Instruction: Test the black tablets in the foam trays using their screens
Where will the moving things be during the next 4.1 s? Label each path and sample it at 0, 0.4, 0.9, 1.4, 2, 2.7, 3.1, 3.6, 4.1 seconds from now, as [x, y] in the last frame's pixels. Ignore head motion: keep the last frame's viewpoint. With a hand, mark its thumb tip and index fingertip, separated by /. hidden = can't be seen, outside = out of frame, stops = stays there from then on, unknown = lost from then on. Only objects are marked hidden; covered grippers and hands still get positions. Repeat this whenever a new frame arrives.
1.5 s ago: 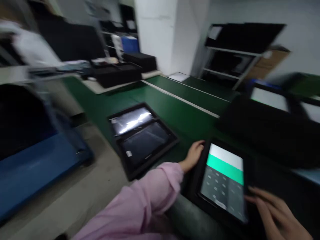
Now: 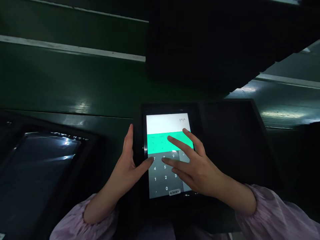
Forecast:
left hand: [153, 152]/[130, 123] [149, 150]/[130, 123] [141, 144]/[132, 124] [140, 142]/[132, 124] [143, 144]/[133, 123] [147, 149]/[132, 122] [154, 155]/[132, 123] [148, 150]/[132, 123] [146, 149]/[132, 123]
right hand: [173, 166]/[162, 160] [191, 146]/[182, 141] [189, 147]/[179, 141] [198, 145]/[187, 141] [182, 142]/[177, 128] [191, 132]/[181, 127] [187, 135]/[179, 126] [183, 135]/[177, 121] [185, 138]/[176, 135]

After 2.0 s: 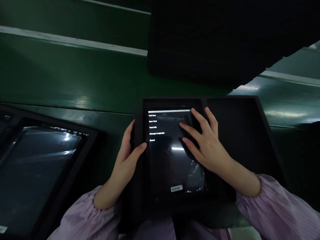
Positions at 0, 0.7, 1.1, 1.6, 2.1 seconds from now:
left hand: [145, 140]/[134, 118] [150, 145]/[133, 117] [156, 151]/[133, 118] [150, 146]/[134, 118] [148, 145]/[134, 119]
right hand: [185, 138]/[180, 124] [194, 129]/[184, 123] [190, 131]/[182, 122] [186, 132]/[180, 117] [188, 134]/[178, 131]

